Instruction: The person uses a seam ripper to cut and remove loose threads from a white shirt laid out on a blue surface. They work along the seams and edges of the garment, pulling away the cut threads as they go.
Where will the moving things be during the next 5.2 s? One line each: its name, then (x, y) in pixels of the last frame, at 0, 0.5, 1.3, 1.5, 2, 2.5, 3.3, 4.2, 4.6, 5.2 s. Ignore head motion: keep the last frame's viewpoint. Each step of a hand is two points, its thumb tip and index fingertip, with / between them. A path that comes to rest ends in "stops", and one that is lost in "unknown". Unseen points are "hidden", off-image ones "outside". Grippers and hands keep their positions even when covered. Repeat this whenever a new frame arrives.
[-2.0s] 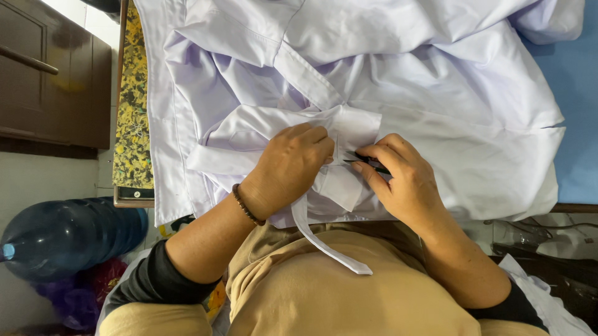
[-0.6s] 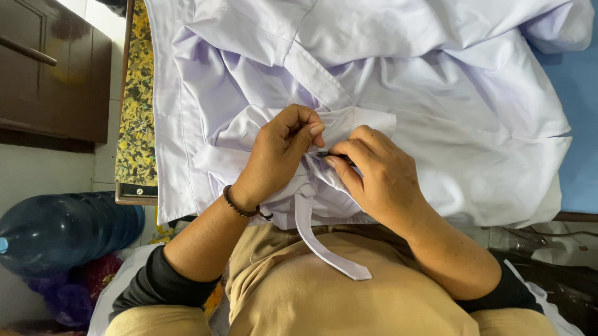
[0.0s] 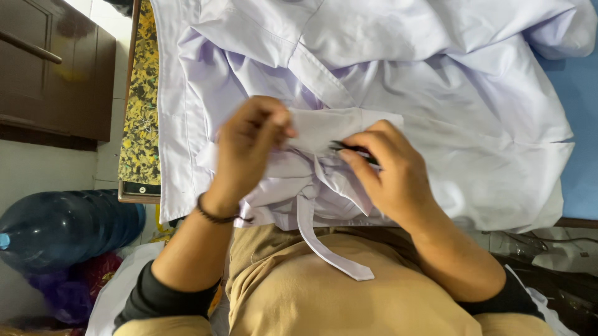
black thread snips: (355, 152) (336, 171) (380, 146) (373, 130) (352, 158) (348, 158) (444, 164) (401, 139) (391, 142) (369, 145)
left hand: (279, 112)/(282, 117) (275, 156)/(279, 147) (333, 164)/(331, 147) (326, 153)/(329, 151) (318, 142)/(319, 142) (322, 141)/(319, 143) (394, 160)/(419, 126) (313, 129)/(310, 129) (331, 136)/(319, 130) (332, 136)/(320, 130)
right hand: (343, 148)/(348, 140) (324, 175)/(335, 170) (352, 141)/(353, 152) (344, 127)/(347, 138) (336, 158)/(338, 149) (334, 156)/(334, 152) (405, 160)/(442, 140) (359, 126)/(362, 133) (378, 140)/(370, 114) (367, 144)/(370, 135)

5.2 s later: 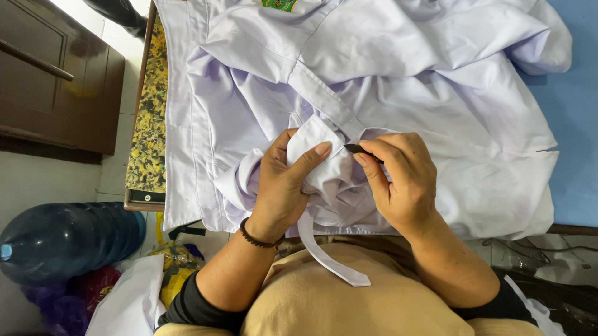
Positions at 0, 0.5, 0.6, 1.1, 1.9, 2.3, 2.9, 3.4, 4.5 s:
white shirt with green badge: (361, 112) (360, 111) (360, 111) (360, 111) (361, 111) (360, 112) (361, 112) (357, 111) (350, 123)
black thread snips: (363, 151) (361, 149) (361, 150) (393, 165) (367, 171) (368, 170) (364, 175) (428, 161) (306, 107)
left hand: (328, 144)/(318, 139) (334, 146)/(319, 142) (336, 147)/(319, 141) (341, 173)/(339, 170) (321, 176)/(339, 185) (326, 176)/(338, 184) (327, 177)/(339, 184) (328, 182)/(342, 192) (323, 211)/(315, 183)
right hand: (361, 151)/(363, 142) (359, 150)/(363, 141) (362, 149)/(364, 142) (367, 151)/(365, 159) (361, 169)/(360, 160) (363, 165)/(362, 160) (360, 173)/(359, 164) (382, 156)/(377, 162) (308, 110)/(309, 102)

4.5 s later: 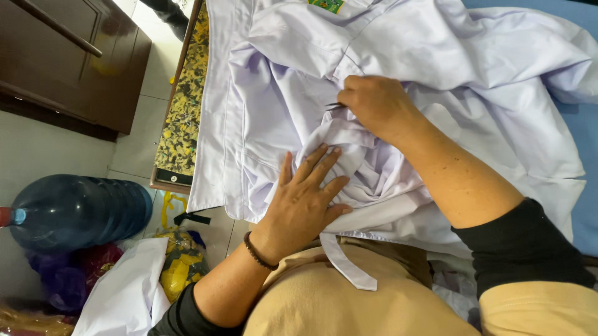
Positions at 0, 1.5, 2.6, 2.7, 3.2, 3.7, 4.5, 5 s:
white shirt with green badge: (383, 126) (394, 111) (382, 102) (381, 100) (388, 102) (386, 100) (386, 104) (383, 99)
black thread snips: (338, 105) (555, 134) (397, 47) (408, 43) (453, 49) (387, 80) (425, 74) (372, 81)
left hand: (348, 209)/(344, 181) (359, 83)/(361, 84) (356, 92)/(357, 87) (356, 88)/(355, 80) (359, 55)/(352, 55) (321, 20)/(318, 49) (354, 93)/(340, 83) (352, 93)/(344, 82)
right hand: (341, 109)/(342, 102) (531, 118)/(538, 111) (371, 55)/(375, 63) (377, 53)/(380, 62) (427, 36)/(423, 17) (357, 89)/(366, 70) (395, 69)/(402, 69) (352, 70)/(358, 70)

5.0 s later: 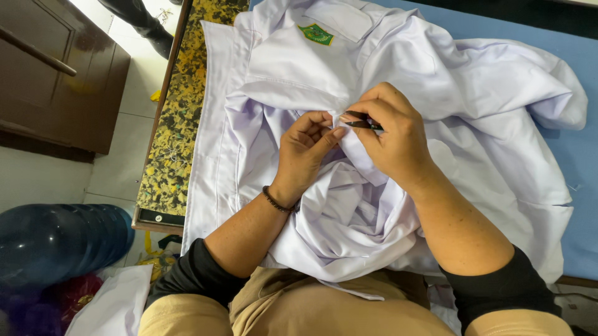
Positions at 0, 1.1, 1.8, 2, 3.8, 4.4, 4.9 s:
white shirt with green badge: (376, 138) (374, 140) (374, 141) (375, 141) (350, 119) (422, 140) (384, 162)
black thread snips: (364, 123) (360, 119) (363, 120) (369, 117) hidden hidden (504, 214)
left hand: (343, 130)/(335, 118) (329, 117)/(333, 128) (331, 121)/(332, 124) (345, 132)/(335, 122) unknown
right hand: (344, 112)/(350, 112) (353, 118)/(353, 109) (356, 115)/(355, 108) (342, 116)/(348, 97) outside/(511, 1) unknown

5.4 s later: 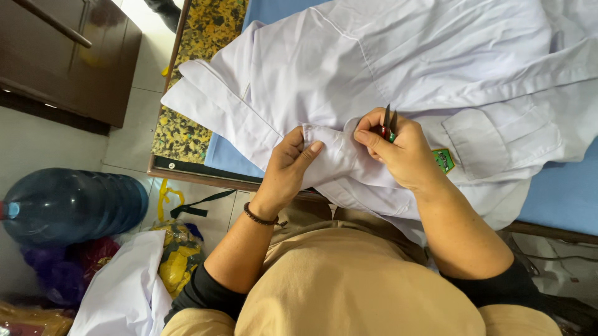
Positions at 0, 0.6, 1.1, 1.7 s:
black thread snips: (389, 126) (370, 145) (394, 125) (393, 121)
left hand: (319, 141)/(323, 137) (317, 140)/(321, 135) (306, 139)/(299, 121) (353, 149)/(338, 118)
right hand: (359, 131)/(360, 132) (332, 144)/(343, 135) (362, 127)/(362, 137) (354, 128)/(361, 107)

